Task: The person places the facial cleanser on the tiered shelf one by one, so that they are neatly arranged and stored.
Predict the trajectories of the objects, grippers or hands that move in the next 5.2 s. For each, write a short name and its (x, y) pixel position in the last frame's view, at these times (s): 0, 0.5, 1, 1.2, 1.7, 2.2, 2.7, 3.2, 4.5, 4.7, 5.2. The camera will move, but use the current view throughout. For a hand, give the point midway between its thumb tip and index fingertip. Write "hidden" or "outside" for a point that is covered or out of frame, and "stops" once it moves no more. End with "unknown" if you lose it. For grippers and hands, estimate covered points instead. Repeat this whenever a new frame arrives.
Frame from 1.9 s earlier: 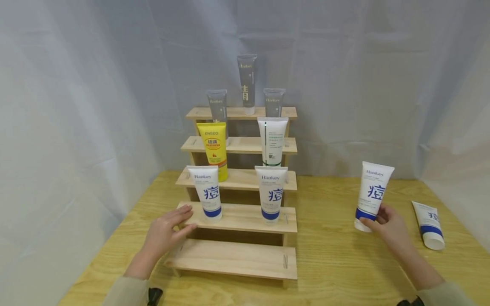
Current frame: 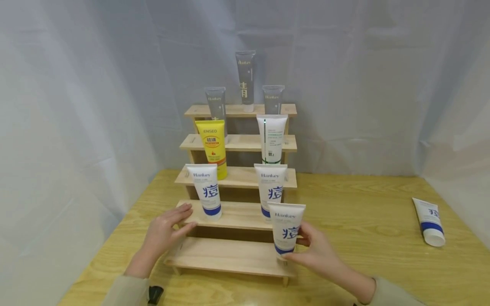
white and blue Hankey cleanser tube: (286, 230) (245, 230) (219, 230) (212, 231) (204, 231) (204, 234) stops
right hand: (273, 236) (238, 241) (213, 241) (207, 241) (199, 239) (199, 241) (198, 242) (201, 240) (278, 244) (294, 240) (334, 218)

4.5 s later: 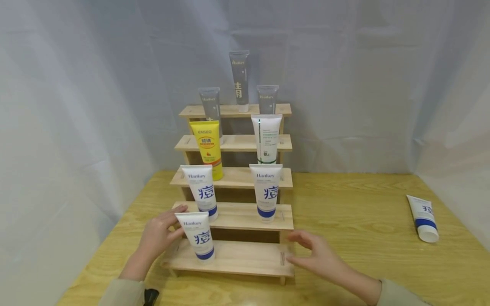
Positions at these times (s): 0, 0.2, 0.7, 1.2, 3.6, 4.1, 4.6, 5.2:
white and blue Hankey cleanser tube: (423, 218) (423, 218) (423, 218) (423, 218) hidden hidden (377, 204) (348, 213)
right hand: (275, 244) (291, 240) (330, 217) (364, 206) unknown

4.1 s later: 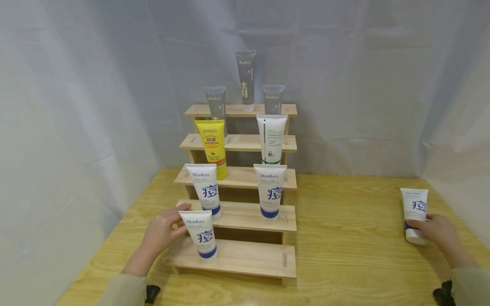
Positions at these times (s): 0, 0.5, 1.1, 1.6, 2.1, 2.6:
white and blue Hankey cleanser tube: hidden (382, 207) (353, 217) (328, 224) (299, 232) (282, 238)

